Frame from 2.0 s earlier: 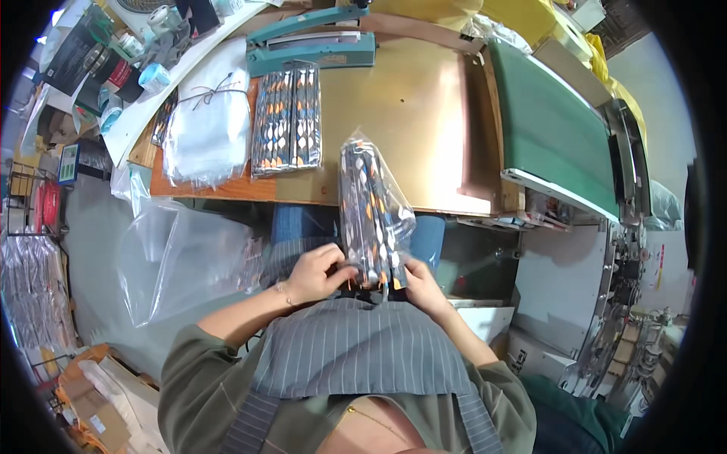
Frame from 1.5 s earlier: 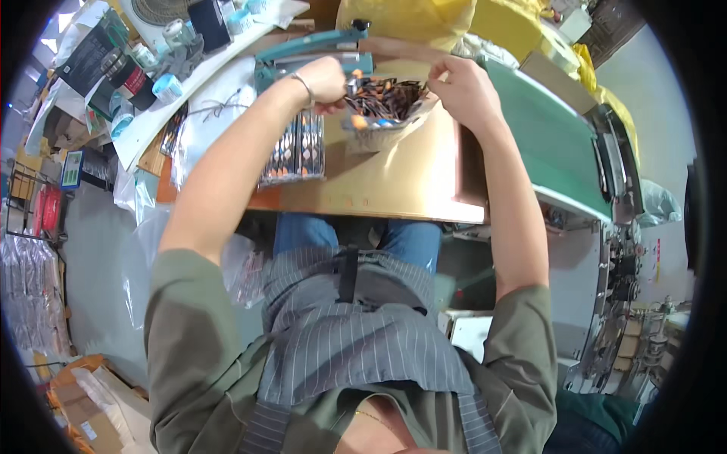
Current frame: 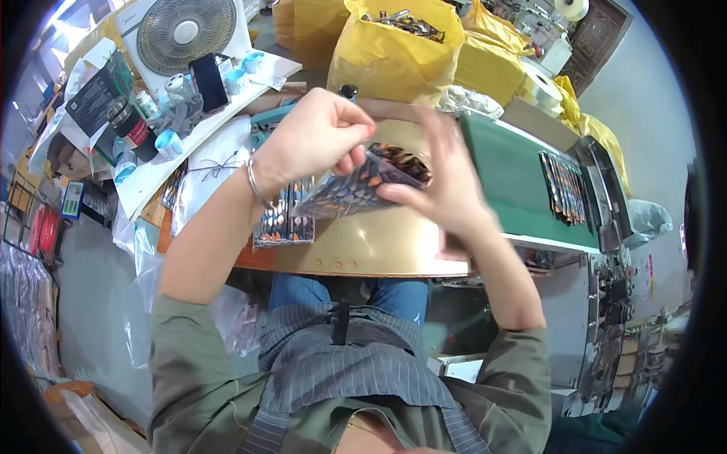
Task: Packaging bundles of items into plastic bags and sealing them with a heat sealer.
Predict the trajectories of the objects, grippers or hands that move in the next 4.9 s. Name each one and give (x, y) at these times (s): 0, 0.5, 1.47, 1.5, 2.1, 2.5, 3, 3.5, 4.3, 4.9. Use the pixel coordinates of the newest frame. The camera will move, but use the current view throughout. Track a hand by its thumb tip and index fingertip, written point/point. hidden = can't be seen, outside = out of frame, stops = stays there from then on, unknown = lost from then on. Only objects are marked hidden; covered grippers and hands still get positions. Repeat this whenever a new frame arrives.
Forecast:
bundle of patterned sticks in clear bag: (363, 184) (322, 191) (307, 179) (307, 180) (238, 236) (139, 307) (178, 309) hidden hidden hidden
bundle of patterned sticks in clear bag: (284, 216) (284, 216) (284, 216) (284, 216) (203, 262) (99, 318) (141, 321) hidden hidden hidden
teal heat sealer: (278, 116) (312, 115) (311, 127) stops
large clear plastic sack: (227, 318) (227, 318) (227, 318) (227, 318) (227, 318) (191, 328) (165, 323) (176, 313) (176, 302) (176, 302)
small clear plastic bag: hidden hidden hidden hidden hidden hidden hidden hidden (282, 213) (266, 190)
bundle of patterned wrapped sticks: hidden hidden hidden hidden hidden hidden hidden (419, 172) (419, 172) (439, 168)
left hand: (368, 130)/(368, 141) (329, 182)/(326, 175) (306, 158)/(305, 160) (306, 158)/(306, 161) (224, 229)/(227, 229) (152, 350)/(162, 365) (132, 366)/(143, 376) (147, 266)/(146, 262) (283, 217)/(296, 222) (323, 192)/(308, 179)
right hand: (400, 152)/(424, 111) (376, 83)/(381, 92) (355, 102)/(362, 103) (356, 101)/(364, 102) (256, 234)/(257, 213) (163, 310)/(141, 283) (191, 285)/(164, 263) (321, 238)/(331, 211) (299, 230)/(314, 236) (403, 171)/(445, 147)

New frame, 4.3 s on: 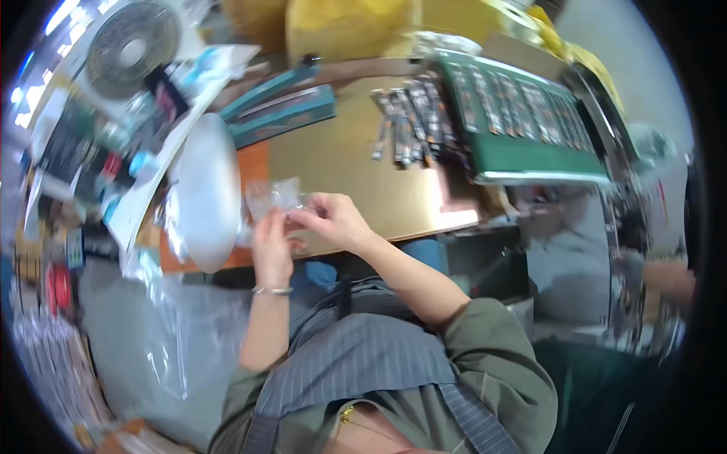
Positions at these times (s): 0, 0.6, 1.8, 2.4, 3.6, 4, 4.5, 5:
small clear plastic bag: (276, 202) (292, 155) (338, 113) (312, 91) hidden (311, 165) (372, 243) (365, 135)
bundle of patterned wrapped sticks: (411, 123) (435, 119) (401, 127) (366, 111) (367, 244) (360, 263) (371, 248) (368, 131)
left hand: (277, 206)/(292, 209) (316, 170)/(298, 160) (379, 143)/(350, 131) (377, 127)/(365, 114) (334, 200)/(353, 203) (330, 214)/(333, 216) (390, 252)/(362, 260) (319, 91)/(320, 99)
right hand: (298, 216)/(315, 219) (396, 130)/(436, 96) (416, 127)/(446, 107) (371, 124)/(381, 105) (371, 190)/(351, 189) (395, 171)/(360, 169) (409, 230)/(421, 230) (415, 88)/(414, 88)

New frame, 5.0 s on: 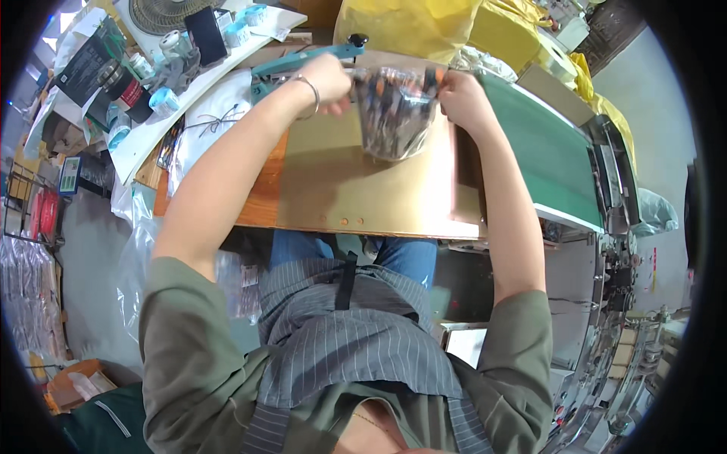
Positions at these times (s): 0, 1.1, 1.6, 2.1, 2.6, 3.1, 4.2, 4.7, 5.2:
teal heat sealer: (298, 66) (298, 66) (311, 82) (307, 83) (319, 79) stops
small clear plastic bag: (394, 113) (335, 131) (304, 119) (304, 122) (287, 140) stops
bundle of patterned wrapped sticks: (394, 113) (333, 140) (304, 122) (304, 125) (288, 140) stops
small clear plastic bag: hidden hidden hidden hidden hidden (284, 159) (291, 162) (325, 133) (317, 119)
bundle of patterned wrapped sticks: hidden hidden hidden hidden hidden hidden (453, 135) (418, 129) (434, 131)
single patterned wrapped stick: hidden hidden hidden hidden hidden hidden (398, 138) (364, 170) (364, 170)
left hand: (349, 71)/(346, 80) (347, 136)/(343, 133) (306, 114)/(305, 117) (303, 118)/(301, 119) (227, 166)/(217, 164) (292, 169)/(300, 174) (358, 154)/(335, 138) (381, 137)/(365, 118) (370, 134)/(355, 112)
right hand: (439, 90)/(438, 90) (363, 71)/(375, 77) (358, 58)/(367, 65) (351, 61)/(362, 64) (380, 207)/(389, 182) (322, 189)/(323, 184) (394, 173)/(402, 173) (413, 129)/(433, 124) (398, 216)/(436, 201)

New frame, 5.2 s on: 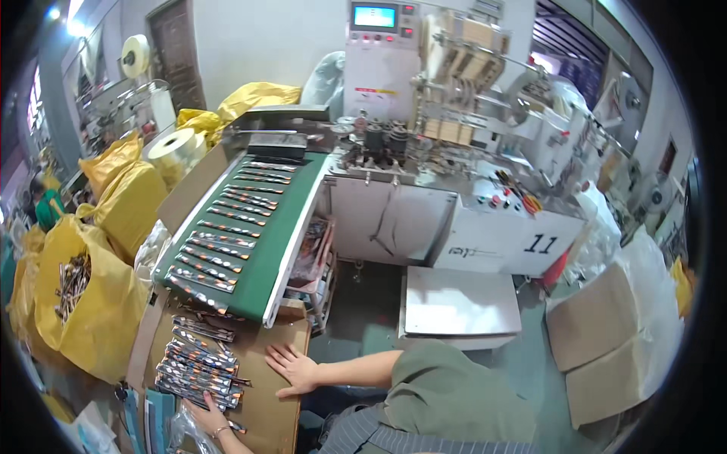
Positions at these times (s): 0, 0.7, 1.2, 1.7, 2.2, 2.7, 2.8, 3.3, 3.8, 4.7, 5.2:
small clear plastic bag: (187, 434) (189, 434) (190, 434) (190, 430) (190, 427) (193, 433) (204, 434) (204, 439) (197, 428) (201, 429) outside
bundle of patterned wrapped sticks: (199, 369) (199, 369) (199, 369) (199, 369) (199, 369) (197, 360) (193, 356) (183, 368) (176, 392) (208, 442) outside

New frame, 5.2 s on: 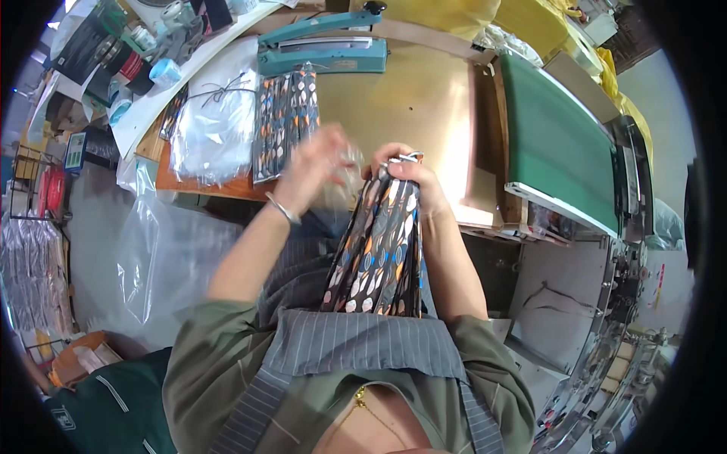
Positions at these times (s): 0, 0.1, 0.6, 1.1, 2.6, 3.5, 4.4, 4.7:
small clear plastic bag: (341, 176) (361, 136) (353, 163) (346, 190) (351, 126) (414, 182) (419, 117) (385, 107)
bundle of patterned wrapped sticks: (381, 241) (372, 246) (386, 249) (398, 239) (382, 254) (412, 189) (414, 119) (383, 115)
left hand: (339, 143)/(346, 135) (363, 137)/(368, 105) (340, 166)/(375, 177) (375, 279)/(378, 200) (352, 118)/(357, 125) (396, 150)/(387, 142) (400, 64)/(395, 73) (412, 60)/(415, 57)
right hand: (393, 169)/(368, 145) (375, 168)/(353, 150) (422, 156)/(387, 142) (426, 166)/(397, 154) (400, 178)/(371, 144) (446, 156)/(449, 144) (486, 96)/(488, 96) (438, 82)/(449, 87)

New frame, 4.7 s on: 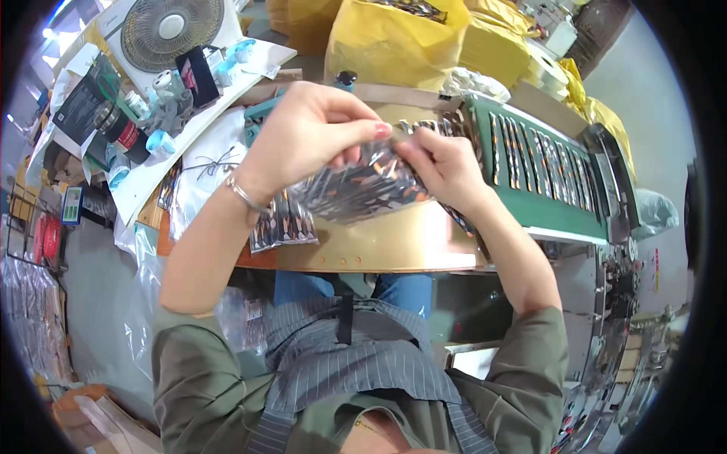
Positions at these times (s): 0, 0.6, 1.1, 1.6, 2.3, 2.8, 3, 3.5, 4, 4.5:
teal heat sealer: (264, 113) (286, 103) (293, 115) stops
large clear plastic sack: (236, 318) (236, 318) (236, 318) (236, 318) (236, 318) (198, 330) (181, 328) (183, 310) stops
small clear plastic bag: (284, 221) (284, 221) (284, 221) (226, 248) (149, 286) (213, 323) (194, 312) hidden hidden hidden
bundle of patterned wrapped sticks: (284, 221) (284, 221) (284, 221) (226, 248) (149, 286) (213, 323) (194, 312) hidden hidden hidden
small clear plastic bag: (358, 182) (312, 165) (311, 169) (271, 189) (136, 273) (209, 320) (192, 309) hidden hidden hidden
bundle of patterned wrapped sticks: (358, 185) (312, 169) (312, 170) (271, 191) (136, 273) (209, 320) (192, 309) hidden hidden hidden
left hand: (375, 140)/(379, 134) (311, 139)/(311, 143) (310, 141)/(312, 146) (267, 179)/(264, 171) (130, 333)/(120, 341) (157, 367)/(165, 373) (146, 368)/(153, 371) (124, 339)/(115, 334) (386, 233)/(386, 239) (396, 152)/(380, 149)
right hand: (401, 151)/(412, 152) (307, 61)/(322, 56) (342, 88)/(348, 95) (308, 172)/(331, 146) (139, 271)/(140, 256) (225, 300)/(204, 295) (210, 274)/(180, 267) (326, 224)/(335, 202) (394, 258)/(397, 251) (420, 141)/(457, 128)

